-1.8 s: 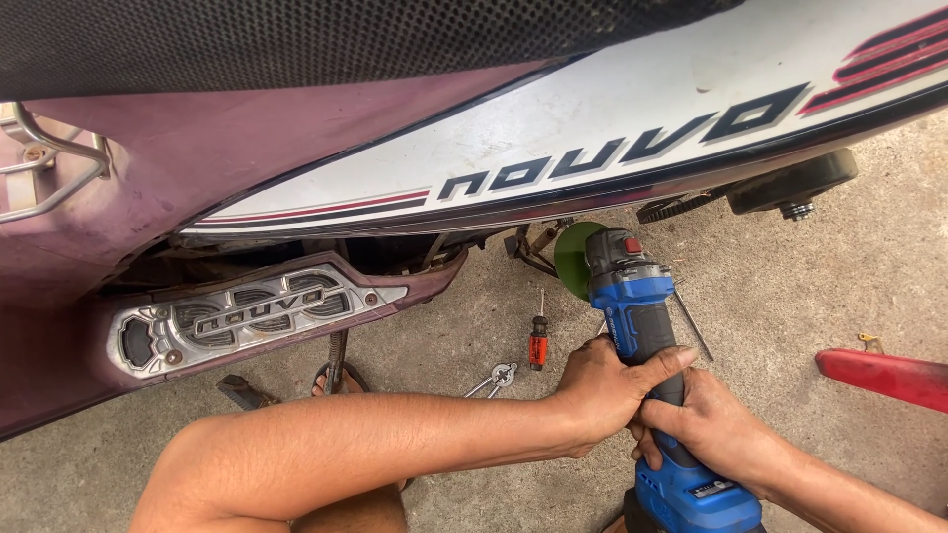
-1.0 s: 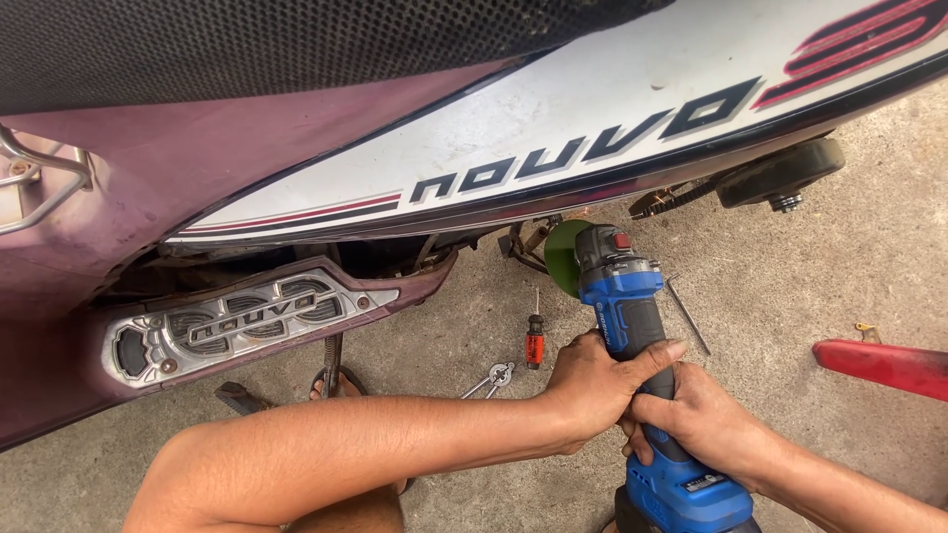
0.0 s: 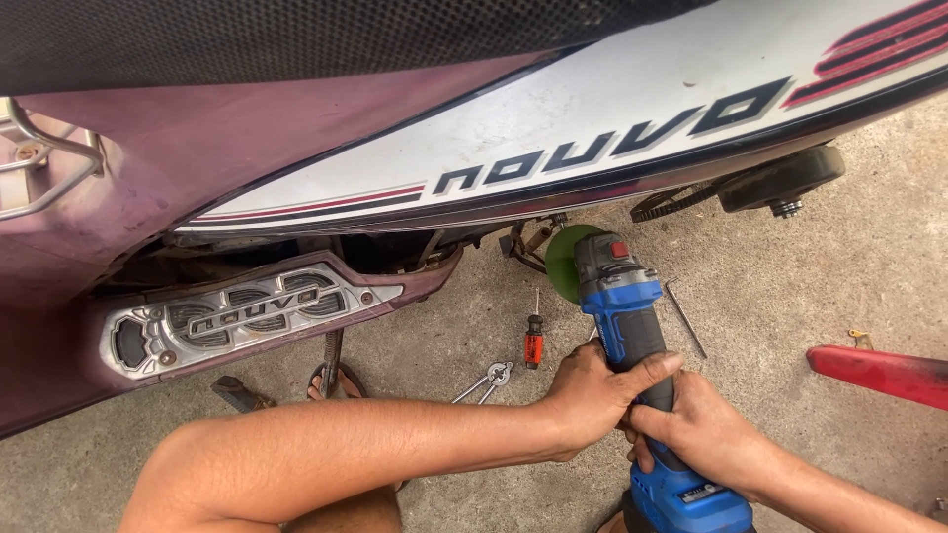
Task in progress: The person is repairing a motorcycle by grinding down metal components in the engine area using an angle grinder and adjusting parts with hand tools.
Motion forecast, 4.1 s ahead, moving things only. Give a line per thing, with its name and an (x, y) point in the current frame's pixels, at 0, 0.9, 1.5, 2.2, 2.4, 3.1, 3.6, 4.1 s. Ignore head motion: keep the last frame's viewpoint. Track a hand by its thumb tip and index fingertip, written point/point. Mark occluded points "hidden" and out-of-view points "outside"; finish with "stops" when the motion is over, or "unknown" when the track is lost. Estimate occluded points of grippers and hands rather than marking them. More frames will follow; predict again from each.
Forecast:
left hand: (673, 369)/(654, 379) (669, 370)/(667, 365) (662, 370)/(663, 362) (663, 370)/(666, 363) (664, 371)/(665, 365) (664, 374)/(663, 373) (667, 372)/(660, 370) (668, 378)/(655, 380)
right hand: (634, 420)/(631, 434) (653, 418)/(663, 445) (646, 414)/(664, 450) (650, 414)/(666, 449) (650, 414)/(667, 453) (646, 414)/(653, 439) (644, 411)/(655, 444) (639, 423)/(639, 446)

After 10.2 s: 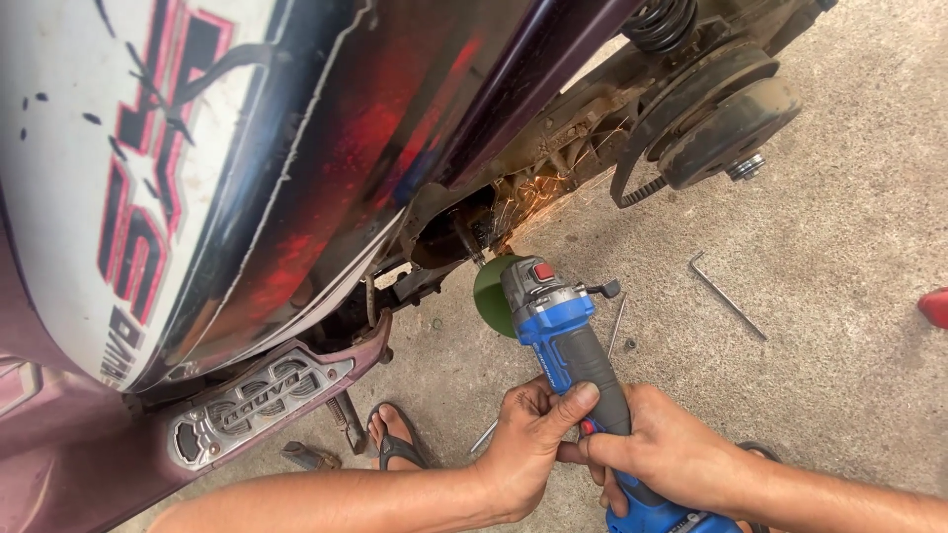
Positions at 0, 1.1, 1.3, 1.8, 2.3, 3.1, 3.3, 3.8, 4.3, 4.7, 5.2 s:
blue cordless angle grinder: (582, 360) (578, 369) (580, 372) (583, 372) (620, 377) (646, 393) (650, 390) (651, 387) (646, 383) (637, 381) (647, 380)
left hand: (589, 393)/(596, 393) (579, 401)/(599, 393) (575, 406)/(600, 390) (565, 416)/(602, 391) (582, 426)/(623, 412) (586, 432)/(610, 417) (583, 428)/(608, 413) stops
right hand: (595, 452)/(598, 469) (597, 450)/(594, 439) (598, 452)/(596, 434) (612, 453)/(612, 426) (666, 462)/(674, 447) (706, 473)/(752, 409) (713, 471)/(758, 412) (712, 465)/(763, 415) (706, 467)/(754, 423) (692, 462)/(737, 408) (700, 460)/(749, 412)

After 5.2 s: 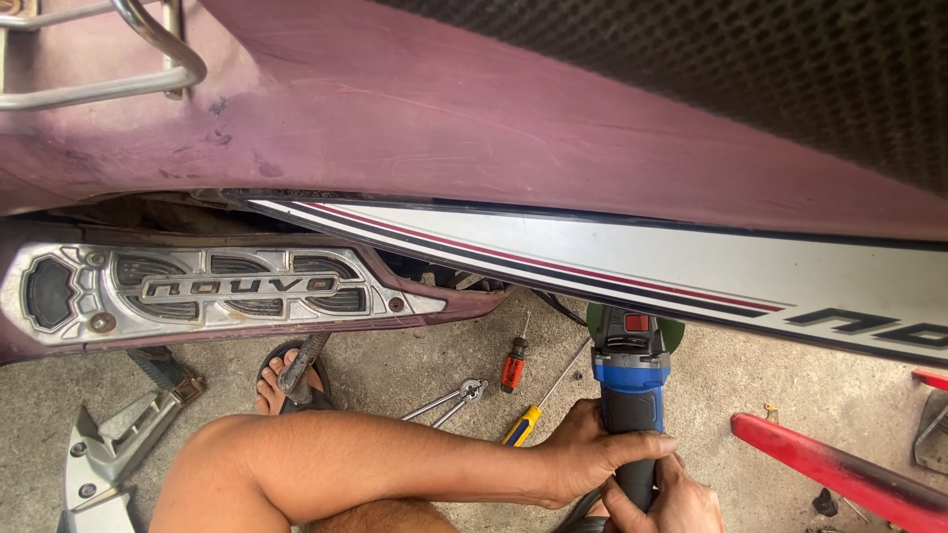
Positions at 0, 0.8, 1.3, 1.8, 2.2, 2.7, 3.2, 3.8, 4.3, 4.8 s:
blue cordless angle grinder: (633, 419) (635, 416) (623, 424) (616, 419) (609, 412) (610, 412) (601, 408) (605, 408) (608, 409) (613, 411)
left hand: (659, 449)/(651, 441) (659, 447)/(649, 443) (647, 456)/(649, 446) (633, 451)/(640, 441) (625, 443)/(627, 435) (624, 440)/(627, 431) (616, 436)/(619, 426) (618, 436)/(623, 426) (622, 438)/(628, 423) (628, 443)/(628, 435)
right hand: (616, 487)/(650, 456) (617, 488)/(643, 464) (601, 489)/(649, 461) (596, 484)/(647, 450) (590, 477)/(638, 446) (587, 479)/(635, 445) (579, 475)/(629, 442) (584, 478)/(631, 441) stops

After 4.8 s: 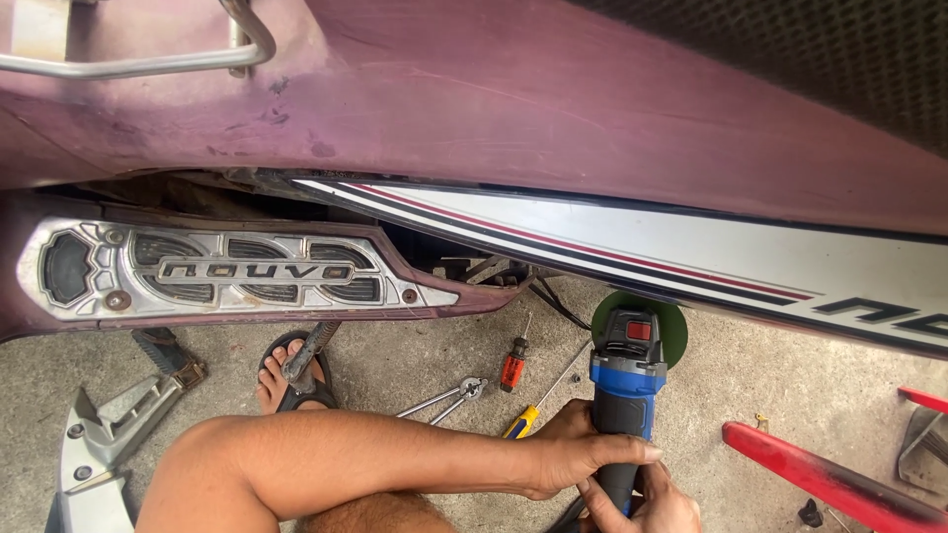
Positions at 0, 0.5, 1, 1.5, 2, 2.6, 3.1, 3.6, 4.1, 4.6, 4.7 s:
blue cordless angle grinder: (622, 423) (621, 421) (629, 425) (652, 435) (656, 433) (688, 446) (742, 459) (715, 473) (722, 476) (710, 469) (708, 466)
left hand: (642, 456)/(640, 449) (645, 451)/(640, 447) (651, 456)/(648, 451) (671, 468)/(664, 462) (682, 467)/(661, 461) (682, 469)/(642, 494) (561, 242)/(552, 282) (559, 152)/(556, 184) (555, 175)/(538, 186) (570, 172)/(565, 200) (578, 173)/(589, 204)
right hand: (591, 490)/(634, 457) (595, 485)/(626, 456) (600, 490)/(624, 461) (620, 498)/(635, 471) (631, 492)/(625, 488) (663, 510)/(662, 488) (712, 518)/(708, 467) outside/(672, 509) outside/(678, 514) outside/(672, 511) outside/(671, 509)

